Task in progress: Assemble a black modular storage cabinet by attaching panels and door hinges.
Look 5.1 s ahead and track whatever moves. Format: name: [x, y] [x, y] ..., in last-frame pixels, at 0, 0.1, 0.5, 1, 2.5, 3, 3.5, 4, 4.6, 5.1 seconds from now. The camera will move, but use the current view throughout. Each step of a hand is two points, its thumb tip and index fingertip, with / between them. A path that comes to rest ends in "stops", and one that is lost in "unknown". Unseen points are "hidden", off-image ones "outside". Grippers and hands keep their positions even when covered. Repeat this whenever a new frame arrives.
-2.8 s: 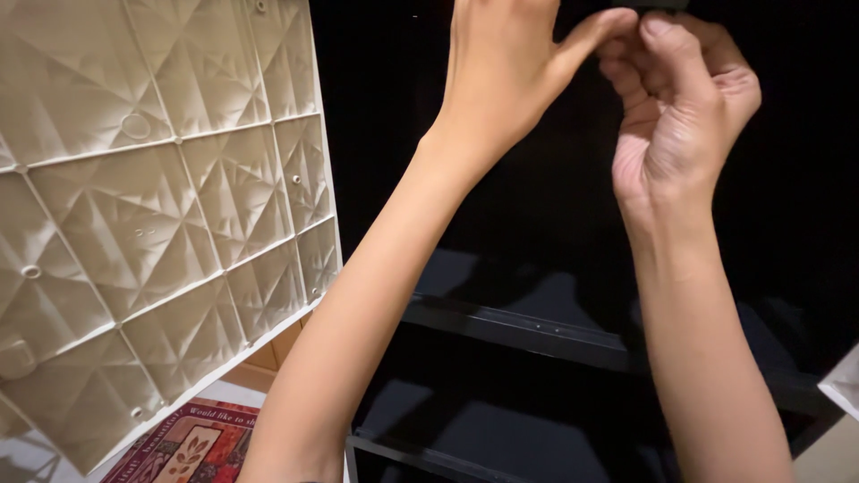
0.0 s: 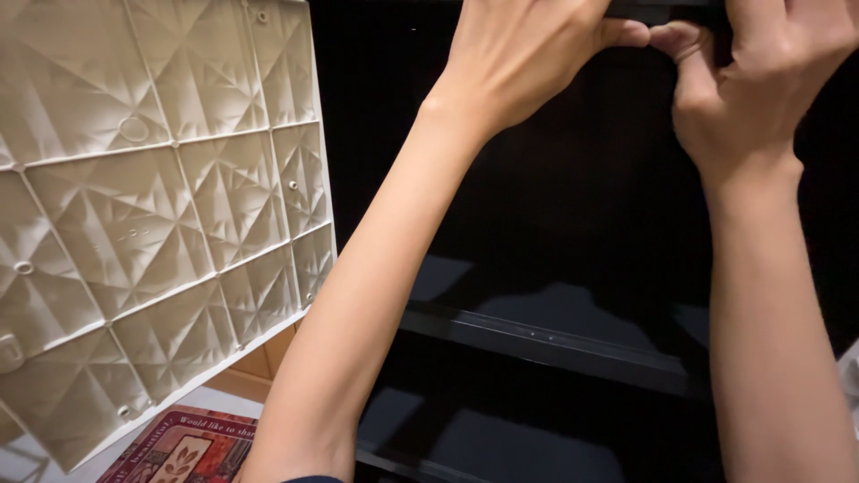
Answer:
small black plastic door catch: [644, 12] [642, 15] [630, 19] [628, 13] [627, 18] [626, 14] [620, 16] [624, 14] [622, 14] [603, 24]
right hand: [693, 46]/[714, 23] [694, 49]/[715, 23] [680, 63]/[719, 32] [665, 65]/[701, 38] [669, 57]/[710, 39] [682, 50]/[719, 51] [695, 50]/[710, 41] [696, 45]/[716, 36] [703, 45]/[718, 27] [670, 46]/[711, 24]

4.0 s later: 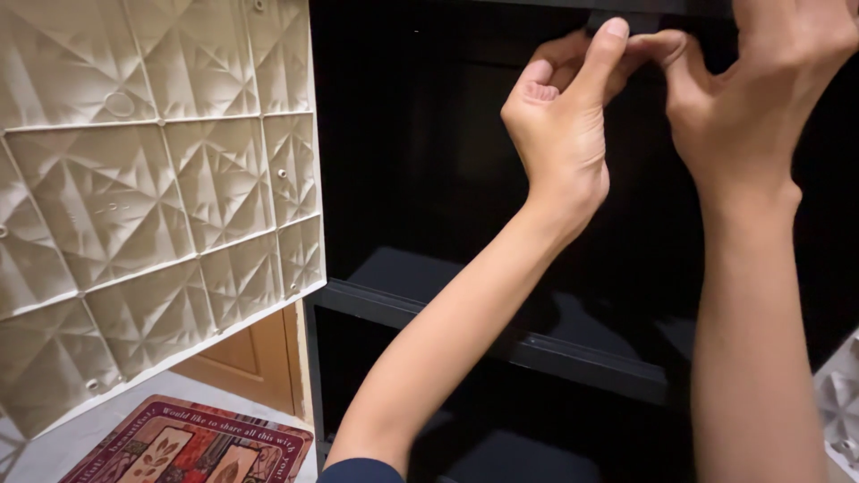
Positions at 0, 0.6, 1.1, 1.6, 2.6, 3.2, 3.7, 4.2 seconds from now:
small black plastic door catch: [624, 21] [622, 22] [603, 30] [615, 36] [636, 19] [632, 20] [618, 33] [611, 20]
left hand: [610, 32]/[599, 40] [610, 27]/[603, 44] [598, 36]/[594, 61] [618, 44]/[548, 26] [616, 29]/[558, 3] [619, 39]/[517, 3] unknown
right hand: [693, 55]/[713, 46] [700, 56]/[714, 38] [668, 55]/[708, 34] [666, 64]/[709, 19] [693, 54]/[743, 38] [663, 47]/[731, 7] [657, 53]/[708, 32] [637, 57]/[687, 25]

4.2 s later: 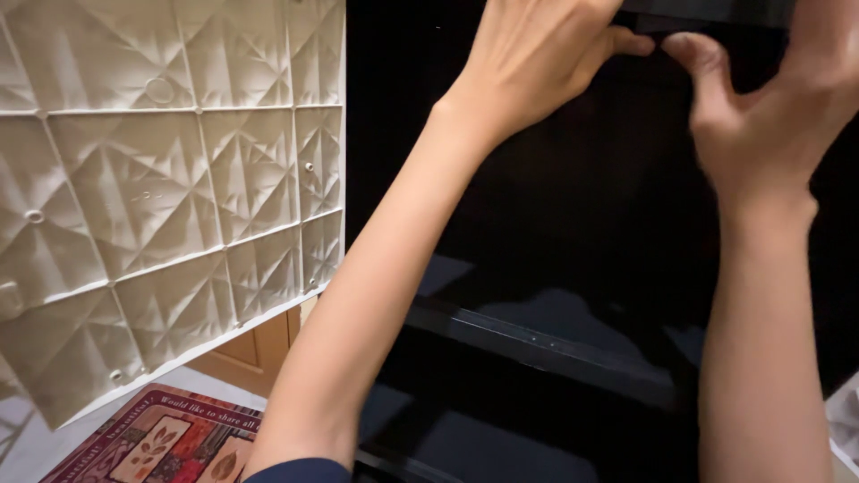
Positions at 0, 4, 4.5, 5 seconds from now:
right hand: [684, 70]/[747, 38] [678, 59]/[675, 55] [656, 55]/[672, 39] [651, 52]/[672, 30]

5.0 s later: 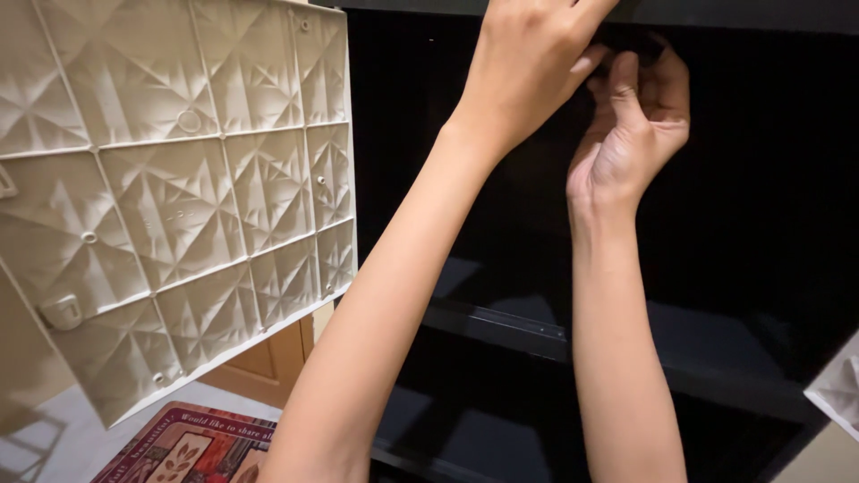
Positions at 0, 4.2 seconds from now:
small black plastic door catch: [634, 44] [659, 22]
left hand: [597, 39]/outside [632, 25]/[600, 21]
right hand: [629, 58]/[649, 36] [675, 10]/[693, 38]

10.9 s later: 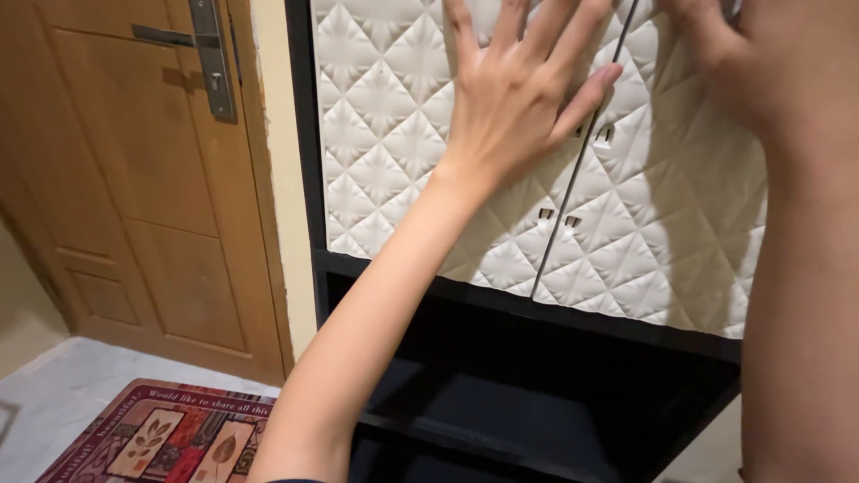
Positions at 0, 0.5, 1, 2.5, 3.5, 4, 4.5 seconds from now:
white quilted cabinet door: [691, 174] [688, 171] [691, 170] [686, 170] [649, 202] hidden hidden
left hand: [611, 62]/outside [624, 65]/outside [616, 79]/[617, 1] [547, 267]/[612, 237] [518, 264]/[526, 246] outside unknown
right hand: [698, 9]/outside [706, 19]/[706, 29] [701, 5]/[697, 25] [681, 30]/[679, 34] [665, 85]/[645, 79] unknown

